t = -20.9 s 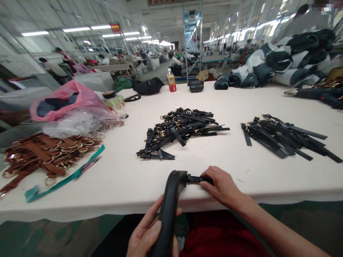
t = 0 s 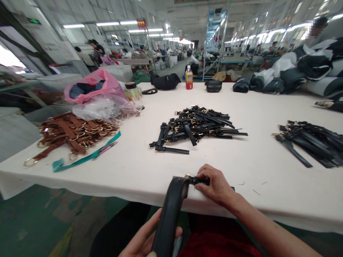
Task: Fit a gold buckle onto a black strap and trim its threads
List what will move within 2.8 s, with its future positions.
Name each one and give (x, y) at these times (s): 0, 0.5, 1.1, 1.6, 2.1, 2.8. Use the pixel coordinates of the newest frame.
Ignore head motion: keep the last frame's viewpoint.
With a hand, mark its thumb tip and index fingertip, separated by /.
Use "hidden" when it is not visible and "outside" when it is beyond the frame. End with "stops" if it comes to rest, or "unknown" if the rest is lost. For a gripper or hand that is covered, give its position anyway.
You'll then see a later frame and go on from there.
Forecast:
black thread-trimming nozzle with gray hose: hidden hidden (176, 196) (175, 192) (174, 194) (165, 209)

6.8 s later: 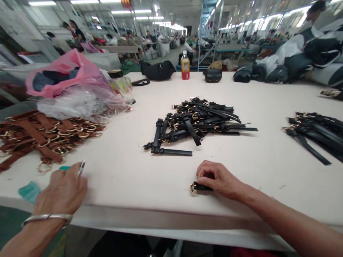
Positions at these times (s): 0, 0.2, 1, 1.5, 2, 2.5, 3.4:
black strap with gold buckle: (208, 188) (209, 190) (216, 204) (208, 203) (211, 207) (212, 208) (209, 206)
thread snips with teal ribbon: hidden (128, 188) (192, 203) (189, 201) (188, 197) (189, 196) (186, 191)
right hand: (199, 180)/(203, 185) (197, 181)/(201, 185) (195, 188)/(197, 190) (193, 185)/(196, 190) (193, 183)/(193, 189) (193, 182)/(196, 188) (192, 177)/(195, 181)

